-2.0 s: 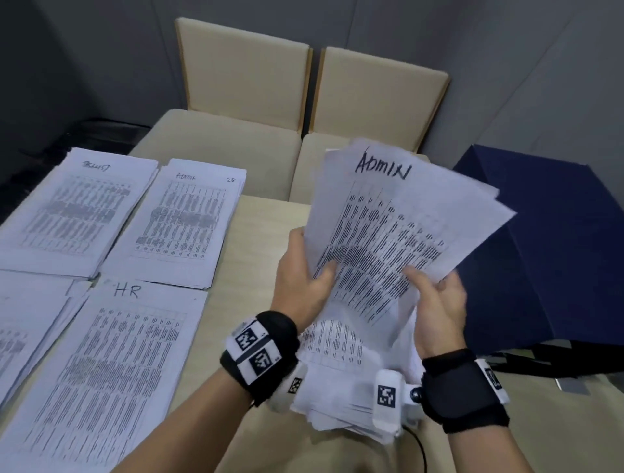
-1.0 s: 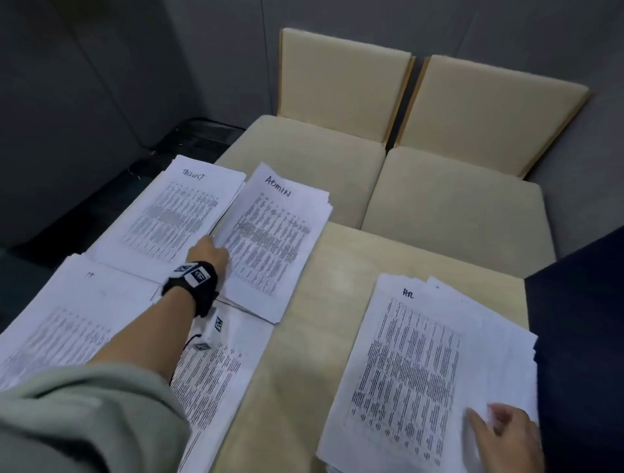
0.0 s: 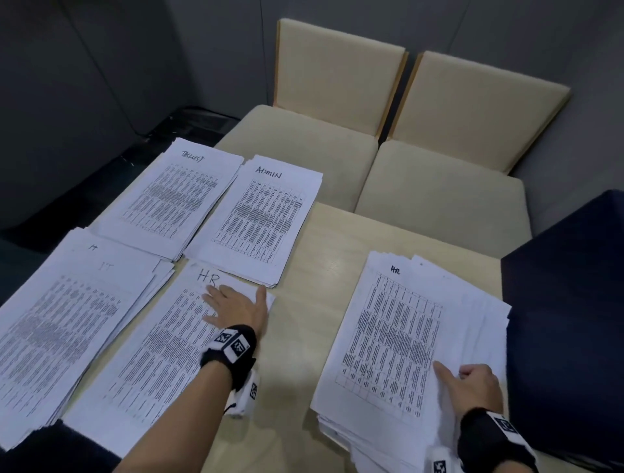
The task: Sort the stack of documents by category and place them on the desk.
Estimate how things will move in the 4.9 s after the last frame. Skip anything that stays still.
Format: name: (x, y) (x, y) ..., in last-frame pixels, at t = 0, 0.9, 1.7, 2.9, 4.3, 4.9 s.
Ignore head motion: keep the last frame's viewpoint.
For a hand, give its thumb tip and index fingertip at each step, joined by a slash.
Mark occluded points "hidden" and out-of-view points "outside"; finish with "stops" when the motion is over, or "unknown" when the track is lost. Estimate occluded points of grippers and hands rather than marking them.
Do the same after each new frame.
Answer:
sheets headed HR: (388, 341) (394, 360) (417, 384) (412, 389) (399, 392) (406, 402)
left hand: (260, 286)/(217, 289) (386, 329)/(378, 333) (338, 309)/(326, 319) (352, 309)/(330, 327) (346, 320)/(357, 316) (360, 352)/(360, 353)
right hand: (436, 362)/(458, 372) (439, 364)/(470, 360) (479, 389)/(478, 385) (469, 385)/(467, 374) (453, 394)/(454, 382) (454, 404)/(459, 395)

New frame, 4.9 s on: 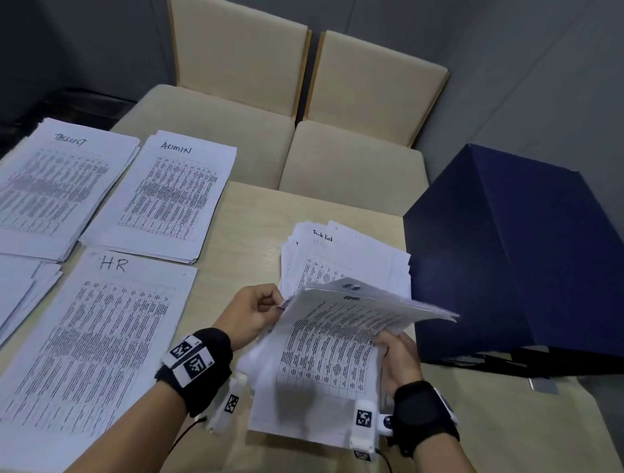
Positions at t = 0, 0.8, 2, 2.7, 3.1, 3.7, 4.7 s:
sheets headed HR: (330, 351) (358, 331) (361, 367) (358, 340) (354, 335) (358, 338) (264, 274)
left hand: (283, 315)/(280, 315) (291, 298)/(284, 300) (293, 301)/(284, 306) (285, 314)/(294, 314) (284, 296)/(269, 304) (303, 332)/(315, 300) (192, 287)/(201, 290)
right hand: (369, 341)/(373, 334) (396, 345)/(398, 342) (406, 324)/(399, 318) (390, 326)/(387, 322) (390, 335)/(392, 317) (391, 317)/(392, 311) (354, 306)/(357, 300)

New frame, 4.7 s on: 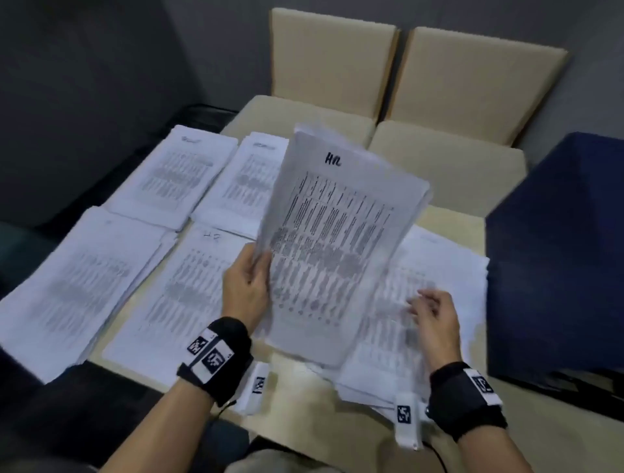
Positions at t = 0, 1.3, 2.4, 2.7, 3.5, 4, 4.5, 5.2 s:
sheets headed HR: (327, 249) (198, 294) stops
sheets headed Task list: (395, 317) (395, 317) (403, 336) (402, 327) (394, 337) (395, 332) (388, 336) (394, 343)
left hand: (268, 253)/(274, 256) (359, 285)/(348, 271) (348, 273)/(340, 284) (356, 279)/(328, 283) (353, 267)/(340, 272) (355, 264)/(325, 280) (339, 283)/(362, 281) (343, 286)/(361, 289)
right hand: (416, 299)/(419, 293) (441, 324)/(455, 319) (452, 337)/(459, 333) (447, 323)/(452, 324) (460, 320)/(462, 309) (450, 328)/(457, 326) (437, 319)/(436, 310) (455, 332)/(453, 318)

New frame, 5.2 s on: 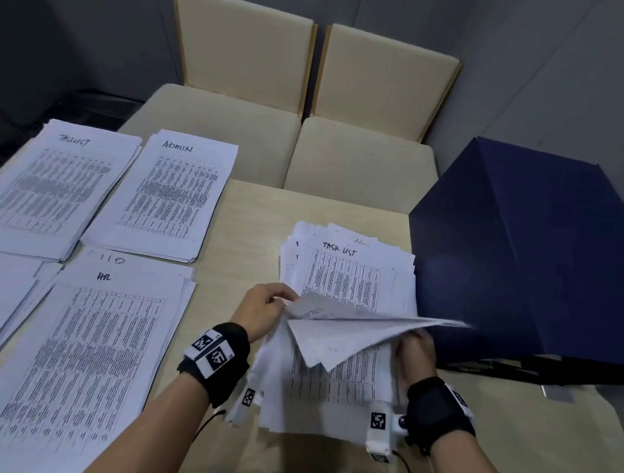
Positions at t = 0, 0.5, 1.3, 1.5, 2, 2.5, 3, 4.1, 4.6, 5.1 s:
sheets headed Task list: (336, 356) (347, 362) (341, 362) (341, 364) (373, 222) (358, 265) hidden (55, 179) stops
left hand: (278, 304)/(298, 306) (292, 293)/(278, 306) (293, 300)/(285, 298) (285, 293)/(286, 291) (326, 220)/(307, 189) (289, 286)/(298, 288) unknown
right hand: (391, 333)/(389, 321) (402, 336)/(402, 329) (394, 338)/(393, 332) (394, 334)/(396, 322) (433, 239)/(437, 225) (388, 284)/(391, 278) unknown

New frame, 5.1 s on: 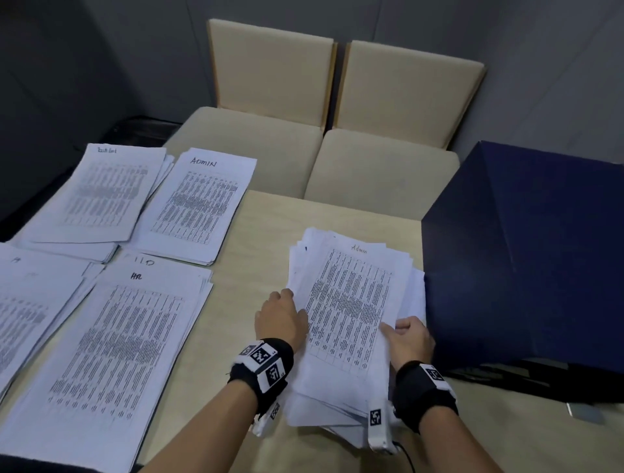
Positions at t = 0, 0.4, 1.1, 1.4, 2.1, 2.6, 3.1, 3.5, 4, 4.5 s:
sheets headed Admin in faint brown ink: (346, 307) (366, 314) (335, 345) (337, 341) (333, 348) (346, 346) (350, 325) (336, 340) (351, 318) (335, 348)
left hand: (301, 305)/(291, 297) (280, 294)/(275, 299) (284, 295)/(280, 306) (276, 304)/(281, 297) (280, 307)/(285, 316) (289, 302)/(273, 308) (275, 282)/(250, 306) (285, 310)/(284, 317) (274, 285)/(255, 305) (276, 313)/(291, 302)
right hand: (383, 323)/(395, 328) (411, 344)/(417, 333) (391, 346)/(401, 343) (382, 330)/(389, 327) (381, 328)/(380, 323) (395, 337)/(398, 334) (396, 335)/(397, 323) (388, 338)/(387, 332) (395, 332)/(404, 317) (381, 326)/(381, 325)

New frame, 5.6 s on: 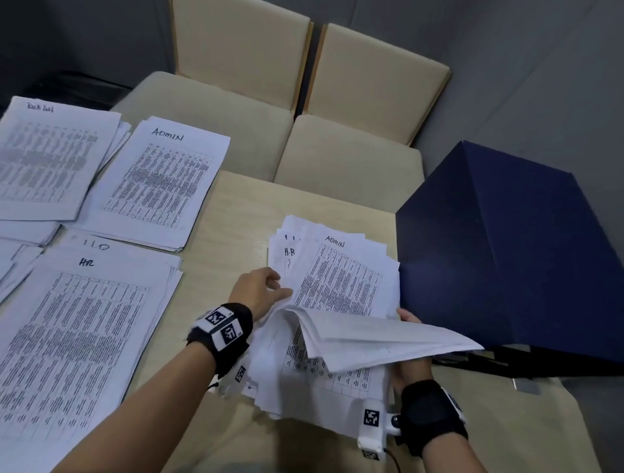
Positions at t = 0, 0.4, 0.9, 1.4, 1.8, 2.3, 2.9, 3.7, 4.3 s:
sheets headed Admin in faint brown ink: (336, 351) (339, 349) (326, 342) (326, 325) (337, 312) (361, 223) (274, 212) (166, 180) (166, 180)
left hand: (291, 291)/(281, 283) (267, 291)/(254, 301) (258, 279)/(241, 293) (257, 311)/(254, 316) (252, 281)/(247, 265) (313, 228)/(287, 209) (214, 237)/(223, 233) (118, 193)/(95, 173) (273, 292)/(251, 289)
right hand: (394, 318)/(393, 310) (391, 333)/(388, 323) (373, 336)/(383, 336) (370, 323)/(375, 318) (383, 319)/(386, 311) (414, 243)/(414, 223) (347, 289)/(354, 287) (340, 328)/(342, 326) (346, 306)/(355, 302)

